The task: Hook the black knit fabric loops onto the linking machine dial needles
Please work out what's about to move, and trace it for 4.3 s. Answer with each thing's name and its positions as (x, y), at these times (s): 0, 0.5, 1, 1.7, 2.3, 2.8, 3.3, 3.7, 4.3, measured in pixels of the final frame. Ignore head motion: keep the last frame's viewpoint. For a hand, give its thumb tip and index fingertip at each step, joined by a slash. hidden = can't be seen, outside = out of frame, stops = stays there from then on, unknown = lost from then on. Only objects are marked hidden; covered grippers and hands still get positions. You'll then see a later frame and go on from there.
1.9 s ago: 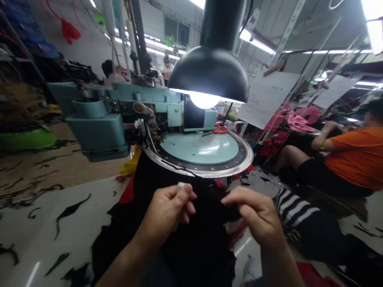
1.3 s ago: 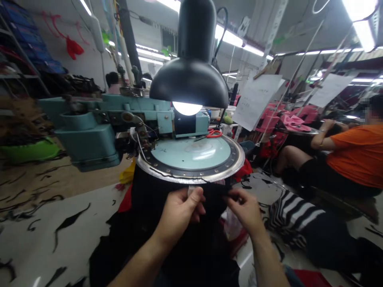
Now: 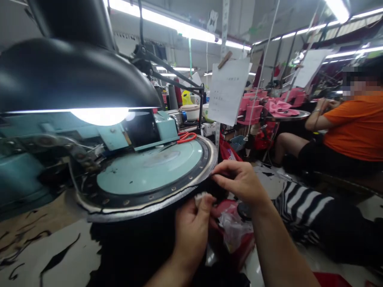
black knit fabric: (153, 247) (154, 241) (160, 249) outside (153, 253) (124, 276) outside outside outside
white pronged transfer tool: (200, 199) (210, 189) outside outside outside outside hidden outside (9, 273)
left hand: (210, 194)/(213, 202) (222, 187)/(225, 196) outside outside outside unknown
right hand: (212, 177)/(211, 177) (215, 171)/(216, 171) outside (233, 282)/(241, 281) outside unknown

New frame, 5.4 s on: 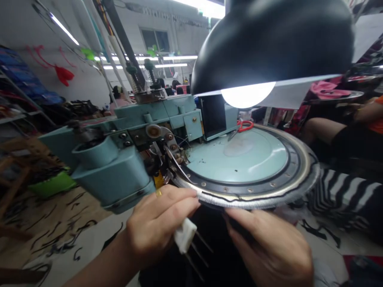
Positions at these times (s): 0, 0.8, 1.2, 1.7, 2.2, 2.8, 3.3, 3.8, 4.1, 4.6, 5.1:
black knit fabric: (212, 247) (213, 252) (214, 249) (210, 277) (212, 273) (223, 262) (227, 273) (235, 270) (235, 268) (245, 268) (247, 268)
white pronged transfer tool: (186, 236) (187, 235) (187, 232) (196, 223) (159, 236) (195, 206) (196, 210) (199, 213) (206, 210) (215, 218) (215, 215)
left hand: (190, 213)/(197, 205) (193, 216)/(200, 206) (191, 211)/(199, 201) (191, 206)/(204, 200) (176, 228)/(183, 233) (205, 206)/(210, 221) (206, 208)/(211, 224) (211, 206)/(215, 224) (219, 208)/(220, 227) (224, 208)/(226, 230) (219, 219)/(230, 230)
right hand: (234, 220)/(227, 214) (235, 220)/(228, 215) (236, 219)/(232, 215) (252, 247)/(240, 232) (246, 226)/(238, 219) (250, 225)/(242, 219) (257, 248)/(249, 255) (262, 227)/(256, 228) (260, 222)/(257, 224) (261, 216)/(259, 219) (268, 244)/(257, 222)

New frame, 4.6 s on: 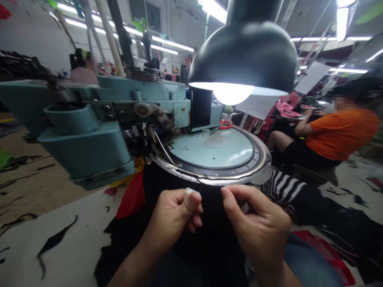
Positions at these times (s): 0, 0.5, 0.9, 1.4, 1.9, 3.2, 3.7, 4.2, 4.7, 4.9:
black knit fabric: (211, 227) (212, 228) (215, 227) (221, 225) (219, 244) (203, 227) (216, 232) (221, 229) (226, 228) (234, 231)
white pronged transfer tool: (191, 194) (191, 192) (190, 190) (201, 188) (202, 193) (183, 182) (203, 189) (202, 192) (205, 188) (214, 193)
left hand: (200, 183)/(198, 206) (195, 192)/(202, 205) (196, 187)/(200, 204) (211, 183)/(210, 201) (207, 187)/(209, 204) (187, 184)/(190, 201) (213, 191)/(212, 211) (210, 190)/(211, 205) (212, 192)/(212, 208) (220, 191)/(218, 208)
right hand: (228, 189)/(226, 192) (229, 210)/(224, 195) (233, 189)/(229, 195) (241, 201)/(238, 201) (229, 187)/(223, 189) (221, 190)/(212, 191) (226, 185)/(225, 193) (236, 205)/(231, 194) (236, 184)/(237, 189) (239, 182)/(245, 185)

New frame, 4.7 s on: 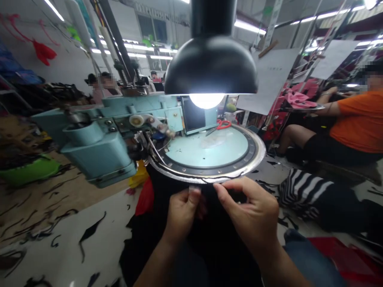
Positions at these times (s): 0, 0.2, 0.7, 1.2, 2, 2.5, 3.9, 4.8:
black knit fabric: (208, 227) (215, 231) (219, 203) (247, 211) (262, 209) (266, 208) (204, 207) (187, 214)
white pronged transfer tool: (194, 190) (201, 194) (211, 208) (221, 189) (231, 187) (239, 183) (161, 227) (173, 185)
left hand: (197, 194)/(203, 208) (205, 193)/(208, 209) (219, 206)/(224, 222) (233, 185)/(236, 199) (245, 183)/(246, 197) (251, 181)/(248, 194) (161, 231)/(165, 232) (175, 187)/(182, 196)
right hand: (219, 186)/(220, 191) (223, 184)/(227, 187) (242, 192)/(246, 195) (253, 176)/(253, 175) (259, 171)/(256, 172) (273, 185)/(264, 189) (207, 209)/(207, 204) (195, 193)/(192, 196)

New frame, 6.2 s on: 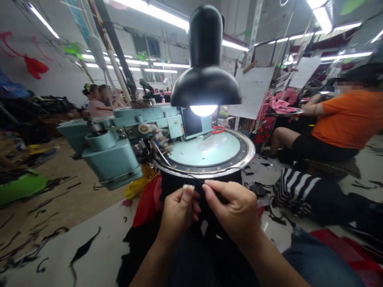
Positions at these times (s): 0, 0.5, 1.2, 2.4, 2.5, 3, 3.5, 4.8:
black knit fabric: (203, 209) (210, 207) (218, 197) (231, 202) (224, 199) (215, 198) (224, 195) (250, 180)
white pronged transfer tool: (189, 188) (195, 185) (209, 199) (203, 153) (207, 157) (209, 152) (221, 150) (234, 145)
left hand: (193, 184)/(198, 196) (202, 183)/(206, 197) (215, 197)/(215, 215) (218, 165)/(211, 166) (217, 167)/(213, 169) (220, 169)/(215, 171) (227, 166)/(221, 167) (244, 157)/(233, 157)
right hand: (208, 186)/(204, 182) (216, 177)/(219, 183) (241, 177)/(237, 182) (252, 190)/(244, 187) (254, 186)/(243, 186) (238, 175)/(235, 173) (245, 170)/(245, 170) (258, 155)/(258, 155)

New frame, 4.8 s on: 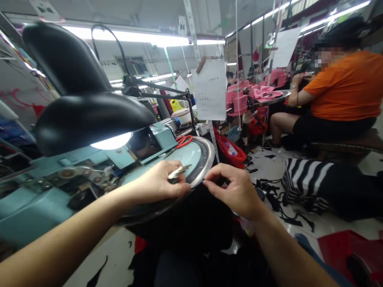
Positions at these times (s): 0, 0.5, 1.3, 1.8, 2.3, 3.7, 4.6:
black knit fabric: (191, 223) (196, 218) (199, 215) (187, 234) (151, 278) (111, 278) outside
white pronged transfer tool: (177, 173) (183, 171) (186, 169) (199, 162) (51, 280) (101, 242) (89, 244)
left hand: (189, 187)/(178, 189) (195, 178)/(184, 182) (197, 178)/(186, 180) (202, 173)/(195, 176) (77, 267)/(104, 264) (92, 240)/(119, 244) (85, 239)/(98, 221)
right hand: (206, 180)/(206, 182) (220, 180)/(220, 179) (214, 180)/(213, 176) (217, 184)/(215, 179) (191, 257)/(189, 255) (107, 248)/(117, 247) (89, 254)/(91, 256)

